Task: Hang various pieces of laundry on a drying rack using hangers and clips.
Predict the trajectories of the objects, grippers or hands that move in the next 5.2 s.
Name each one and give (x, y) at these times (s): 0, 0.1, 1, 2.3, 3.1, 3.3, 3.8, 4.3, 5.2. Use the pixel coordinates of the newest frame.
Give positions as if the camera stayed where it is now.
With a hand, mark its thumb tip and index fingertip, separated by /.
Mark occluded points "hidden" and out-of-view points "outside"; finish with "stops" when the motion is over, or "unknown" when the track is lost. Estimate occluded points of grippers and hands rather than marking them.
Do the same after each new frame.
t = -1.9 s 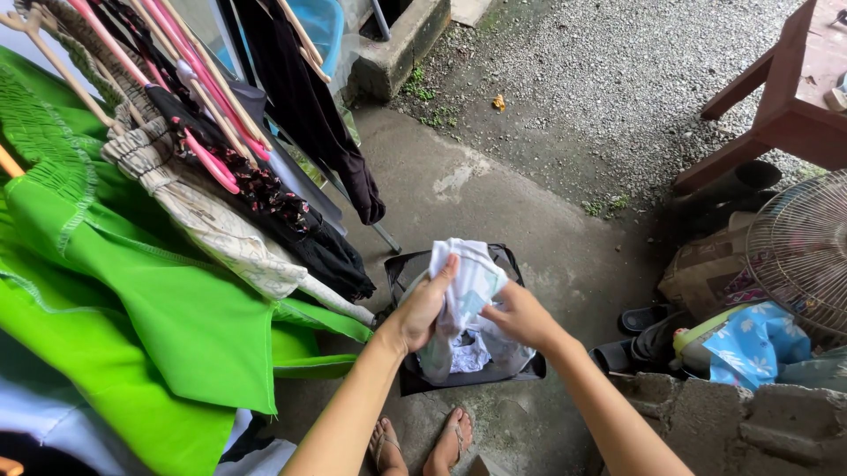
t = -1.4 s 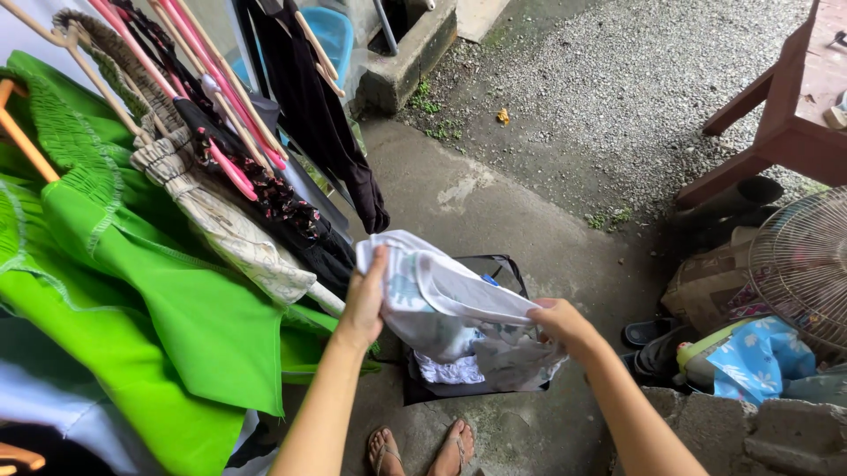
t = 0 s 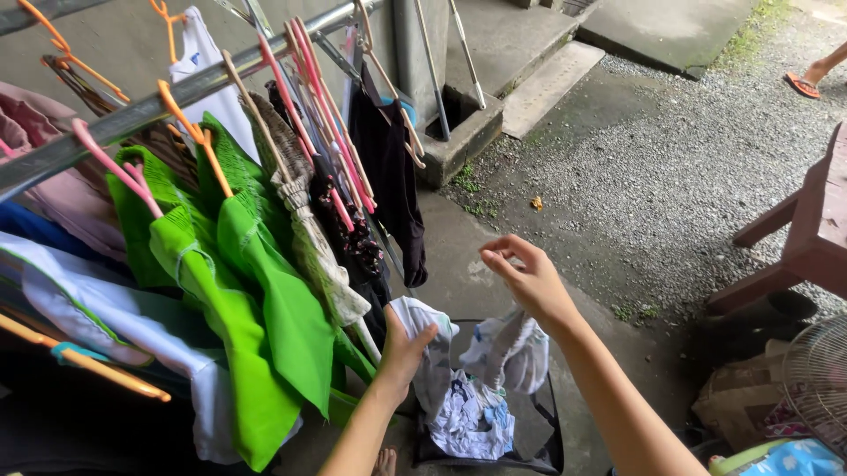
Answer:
white dinosaur-print tank top: (426, 346) (425, 343) (392, 315) (416, 328) (450, 342) (453, 338) (462, 334) (465, 341) (489, 346)
white patterned shorts: (513, 350) (497, 333) (394, 239) (557, 411) (557, 400) (558, 397) (559, 392) (555, 394) (572, 406)
beige plastic hanger: (331, 139) (331, 139) (338, 128) (498, 313) (500, 321) (504, 320) (507, 307) (517, 304) (462, 295)
left hand: (435, 326)/(415, 306) (428, 321)/(409, 301) (392, 285)/(385, 271) (386, 287)/(368, 275) (443, 294)/(437, 283) (439, 296)/(427, 274) (468, 290)/(462, 289) (476, 292)/(472, 290) (421, 293)/(416, 282)
right hand: (486, 256)/(483, 252) (463, 239)/(461, 235) (355, 147)/(349, 149) (558, 360)/(551, 353) (557, 356)/(549, 348) (558, 356)/(549, 348) (593, 326)/(576, 328) (497, 359)/(480, 336) (554, 362)/(554, 353)

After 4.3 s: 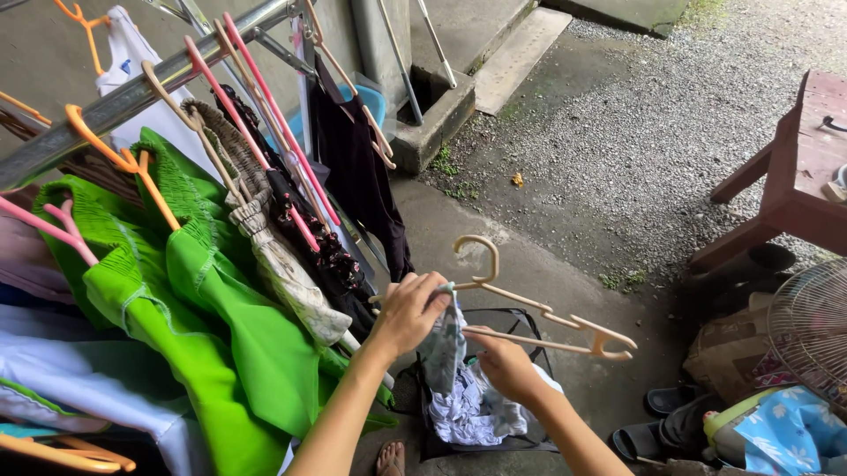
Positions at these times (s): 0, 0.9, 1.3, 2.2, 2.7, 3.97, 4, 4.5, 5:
white dinosaur-print tank top: (443, 344) (469, 346) (467, 347) (469, 331) (470, 340) (468, 339) (468, 338) (471, 302) (398, 237)
white patterned shorts: (540, 386) (557, 399) (541, 387) (554, 379) (543, 401) (536, 401) (536, 401) (552, 383) (462, 326)
beige plastic hanger: (492, 301) (437, 295) (468, 308) (461, 278) (449, 286) (454, 280) (454, 280) (459, 207) (369, 129)
left hand: (449, 295)/(445, 292) (394, 298)/(388, 285) (423, 309)/(418, 302) (384, 273)/(382, 262) (422, 286)/(397, 287) (409, 286)/(407, 272) (408, 285)/(406, 272) (404, 225)/(391, 200) (334, 158)/(304, 122)
right hand: (479, 356)/(460, 334) (536, 355)/(535, 346) (504, 353)/(505, 342) (553, 326)/(555, 319) (534, 333)/(537, 326) (539, 329)/(542, 324) (540, 328)/(543, 323) (551, 285)/(551, 276) (462, 204)/(464, 200)

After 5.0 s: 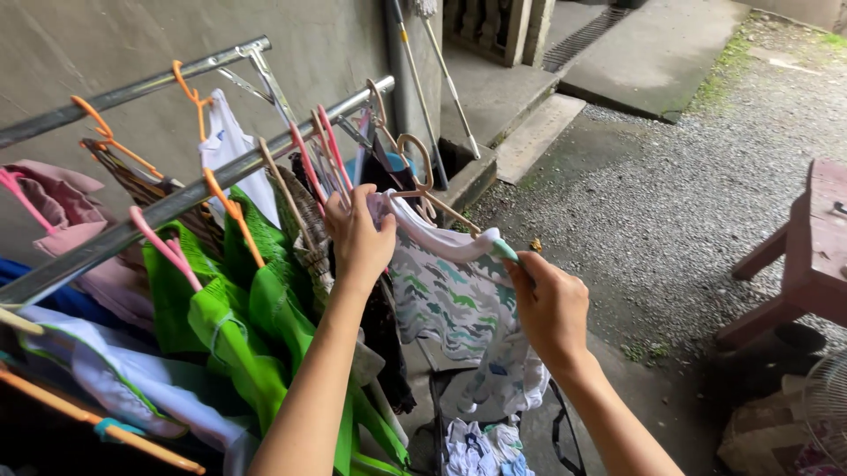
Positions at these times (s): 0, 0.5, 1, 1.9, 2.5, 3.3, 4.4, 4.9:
white dinosaur-print tank top: (447, 291) (410, 257) (386, 235) (395, 223) stops
white patterned shorts: (510, 377) (458, 323) (423, 288) (526, 359) (527, 373) (475, 443) outside outside
beige plastic hanger: (426, 196) (378, 157) (344, 131) (347, 142) stops
left hand: (392, 218)/(371, 188) (379, 212)/(344, 181) (391, 203)/(340, 176) (529, 384)/(493, 352) (486, 335)/(488, 342) (448, 453)/(444, 425) outside outside
right hand: (511, 264)/(511, 261) (439, 209)/(447, 213) (399, 181)/(410, 182) (546, 252)/(538, 262) (547, 387)/(558, 359) (460, 420)/(457, 409) outside outside/(446, 472)

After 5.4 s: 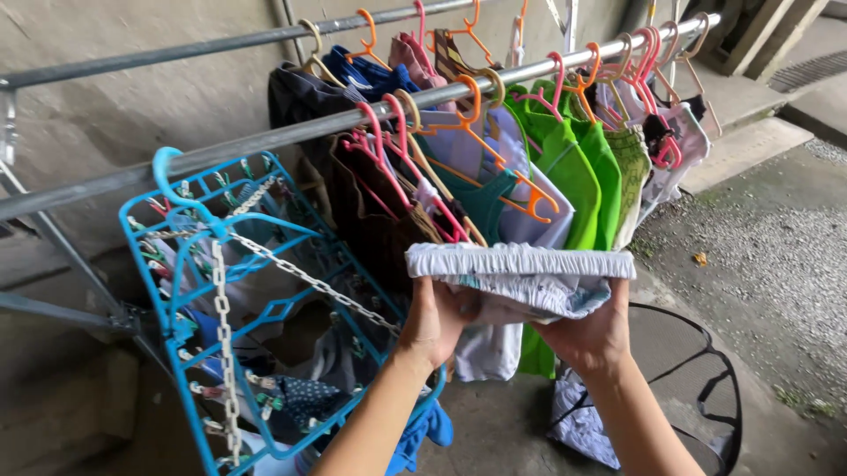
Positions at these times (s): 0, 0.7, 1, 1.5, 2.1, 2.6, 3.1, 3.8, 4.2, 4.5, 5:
white patterned shorts: (516, 284) (192, 284) (89, 290) (126, 369) (176, 327) (165, 348) (169, 369) (168, 409) (162, 417) (156, 418) (176, 413)
left hand: (426, 258)/(471, 251) (38, 226)/(79, 213) outside outside/(29, 315) (131, 300)/(143, 301) (155, 305)/(179, 309) (164, 388)/(183, 341) (157, 393)/(169, 377) (168, 398)/(174, 380) (160, 404)/(164, 384) (151, 360)/(164, 346)
right hand: (633, 260)/(547, 244) (321, 227)/(261, 226) (228, 227)/(168, 244) (185, 295)/(128, 339) (212, 308)/(192, 315) (184, 323)/(184, 305) (197, 349)/(197, 327) (211, 407)/(216, 379) (193, 407)/(220, 384) (210, 395)/(218, 382) (227, 396)/(238, 390)

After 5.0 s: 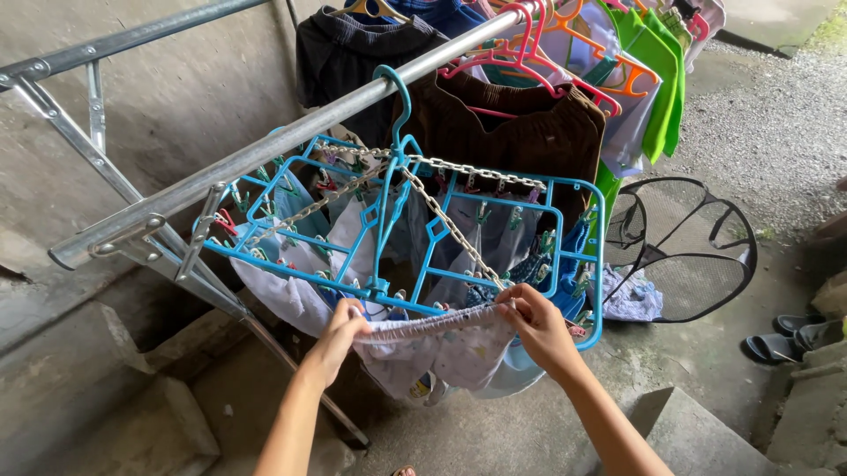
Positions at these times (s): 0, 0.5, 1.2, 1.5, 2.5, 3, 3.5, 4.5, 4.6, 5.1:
white patterned shorts: (434, 352) (423, 365) (408, 353) (396, 341) (742, 308) (716, 253) (697, 205) (677, 151) (676, 145) (684, 136)
pink plastic hanger: hidden hidden hidden hidden hidden (683, 4) (683, 4) (683, 4) outside outside
left hand: (367, 325)/(363, 314) (352, 323)/(332, 346) (336, 289)/(339, 302) (357, 316)/(357, 306) (689, 250)/(691, 239) (660, 199)/(670, 203) (678, 176)/(692, 159) (666, 138)/(660, 124) (664, 136)/(658, 122) (671, 126)/(670, 113)
right hand: (498, 309)/(497, 305) (496, 312)/(494, 310) (474, 311)/(472, 304) (482, 286)/(473, 283) outside (815, 236)/(807, 224) (742, 206)/(728, 203) (691, 33)/(683, 25) (685, 32)/(678, 23) (671, 28)/(659, 35)

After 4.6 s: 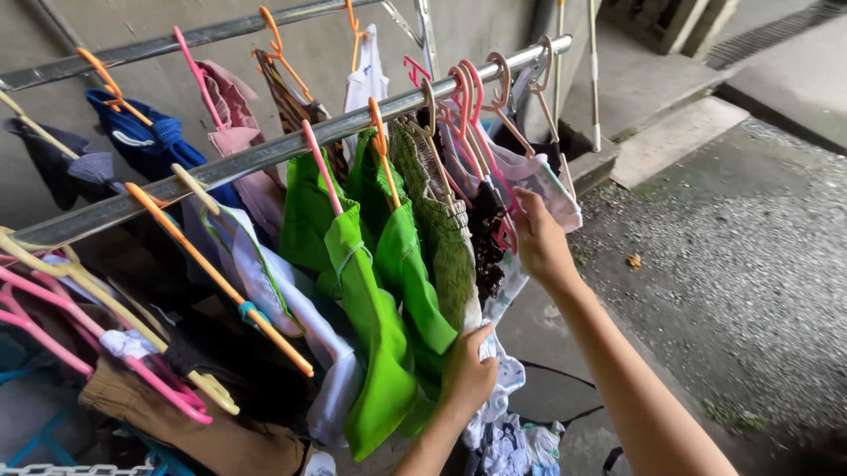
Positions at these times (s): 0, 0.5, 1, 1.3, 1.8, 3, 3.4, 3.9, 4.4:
white patterned shorts: (500, 377) (499, 375) (488, 394) (497, 404) (544, 449) (531, 435) (566, 426) (597, 420) (561, 429)
pink plastic hanger: (492, 161) (493, 152) (532, 230) (589, 349) (606, 423) (562, 388) (595, 364) (602, 381) (582, 392)
left hand: (486, 356)/(488, 326) (484, 352)/(493, 326) (490, 353)/(492, 333) (517, 358)/(510, 347) (562, 407)/(559, 409) (450, 370)/(478, 361) (484, 372)/(507, 331) (560, 405)/(581, 339) (534, 388)/(563, 342)
right hand: (518, 211)/(515, 191) (512, 194)/(498, 197) (581, 320)/(577, 319) (612, 428)/(597, 419) (601, 462)/(609, 431) (629, 412)/(611, 418) (675, 394)/(653, 398) (676, 398)/(652, 397) (639, 405)/(621, 412)

